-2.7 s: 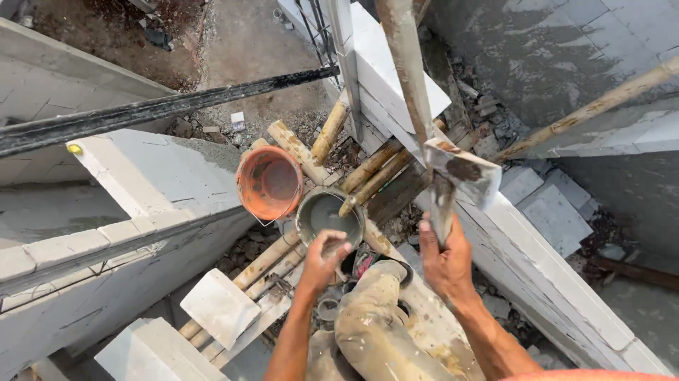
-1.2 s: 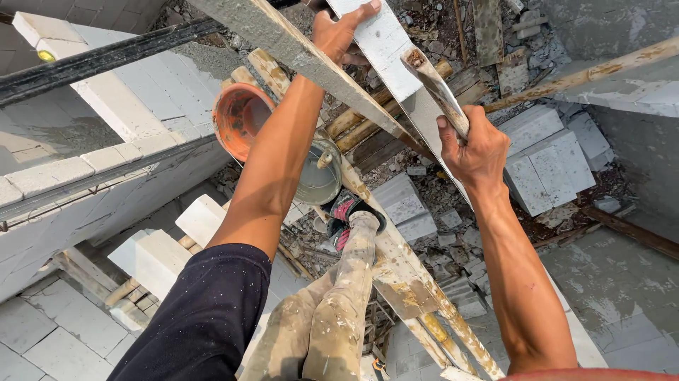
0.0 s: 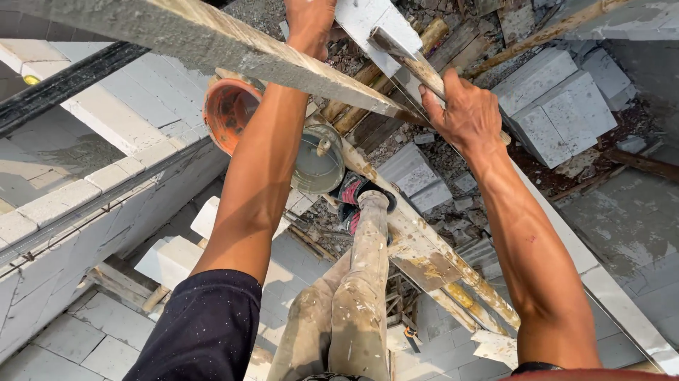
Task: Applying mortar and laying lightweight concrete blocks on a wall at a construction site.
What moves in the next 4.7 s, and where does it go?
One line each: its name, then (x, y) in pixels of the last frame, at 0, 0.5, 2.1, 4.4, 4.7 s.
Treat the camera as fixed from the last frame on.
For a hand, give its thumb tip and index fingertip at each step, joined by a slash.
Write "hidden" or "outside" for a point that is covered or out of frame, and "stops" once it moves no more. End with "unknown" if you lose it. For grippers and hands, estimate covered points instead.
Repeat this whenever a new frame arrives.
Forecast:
hatchet with wooden handle: (418, 70) (430, 70) (438, 71) (435, 71) (467, 238)
right hand: (426, 84)/(449, 88) (439, 92)/(465, 96) (444, 96)/(470, 100) (443, 100)/(466, 108) (449, 250)/(465, 245)

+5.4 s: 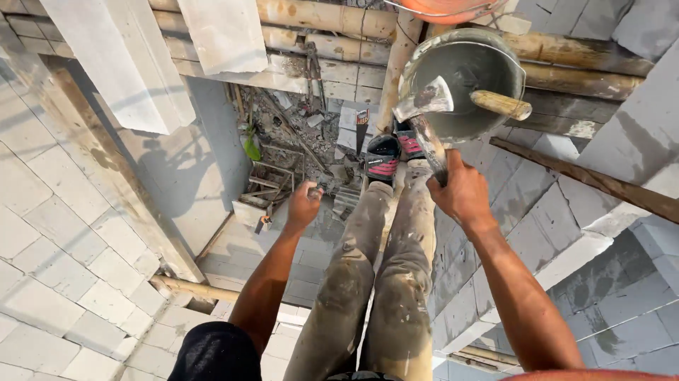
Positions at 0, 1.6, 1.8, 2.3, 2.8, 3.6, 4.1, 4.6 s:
hatchet with wooden handle: (428, 132) (345, 74) stops
gray mortar bucket: (463, 87) (458, 81) (458, 87) (470, 90) (421, 127) (434, 185) (507, 257) (481, 239)
trowel with wooden handle: (480, 98) (480, 98) (480, 98) (463, 104) (452, 135) (457, 209) (496, 288) (637, 210)
left hand: (322, 191)/(315, 186) (431, 62)/(418, 32) (410, 90)/(395, 52) (411, 117)/(422, 75) (378, 143)/(395, 114) (393, 211)/(408, 181) (451, 279)/(474, 261) (430, 258)/(450, 238)
right hand: (432, 179)/(448, 160) (422, 130)/(430, 118) (464, 113)/(469, 99) (447, 121)/(467, 116) (444, 153)/(452, 141) (453, 248)/(461, 237) (511, 317)/(497, 315) (643, 235)/(655, 233)

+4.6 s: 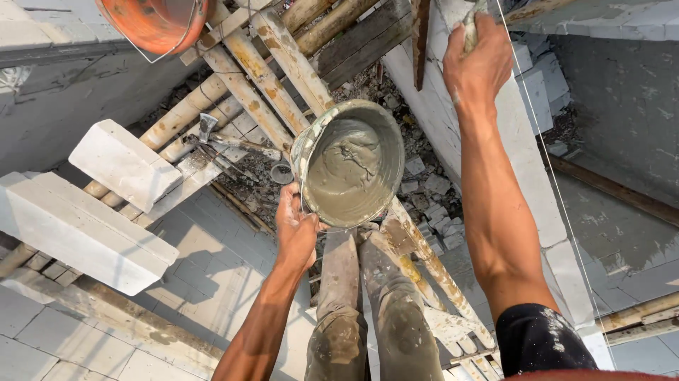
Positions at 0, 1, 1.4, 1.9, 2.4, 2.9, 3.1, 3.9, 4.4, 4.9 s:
gray mortar bucket: (349, 164) (409, 152) (430, 150) (401, 168) (416, 189) (440, 193) (453, 200) (428, 194) (387, 201) (296, 112)
trowel with wooden handle: (467, 16) (481, 149) (466, 184) (536, 138) (544, 198) (507, 213) (486, 210) (520, 222) (439, 239) (384, 155)
left hand: (315, 217)/(308, 185) (367, 199)/(373, 164) (389, 195)/(391, 164) (369, 211)/(371, 182) (386, 225)/(389, 200) (409, 230)/(421, 205) (418, 228)/(437, 203) (398, 228)/(409, 198) (354, 240)/(350, 209) (270, 165)/(260, 140)
right hand: (462, 26)/(474, 14) (462, 171)/(476, 171) (479, 196)/(470, 209) (521, 156)/(530, 155) (532, 210)/(540, 211) (507, 226)/(519, 228) (487, 231)/(493, 240) (516, 244)/(527, 244) (449, 247)/(446, 260) (397, 172)/(384, 186)

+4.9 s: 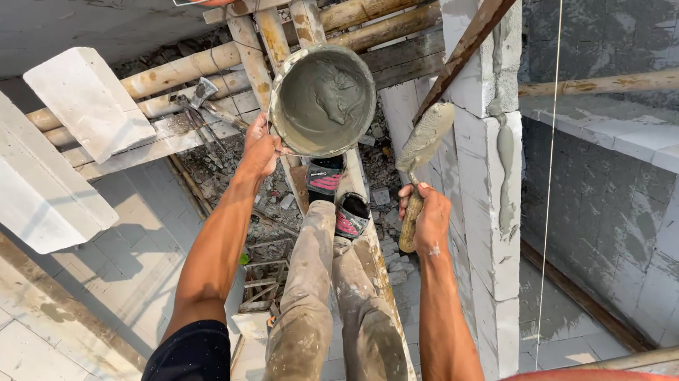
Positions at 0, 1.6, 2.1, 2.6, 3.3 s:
gray mortar bucket: (323, 101) (264, 100) stops
trowel with wooden handle: (414, 164) outside outside outside (272, 128)
right hand: (422, 184)/(404, 195) outside outside outside (264, 163)/(292, 139)

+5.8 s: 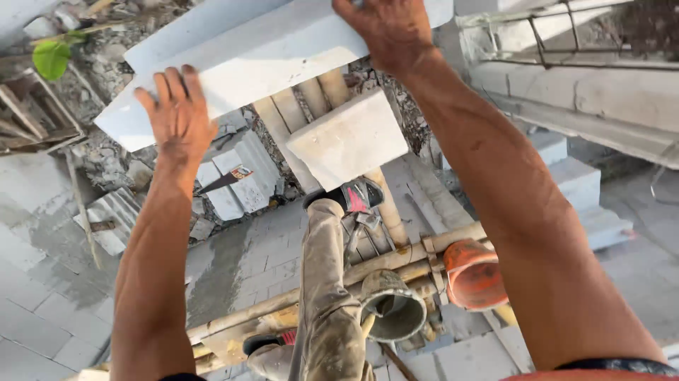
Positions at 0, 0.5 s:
long white concrete block: (278, 61) outside
left hand: (213, 115)/(183, 64) (324, 361)/(399, 346)

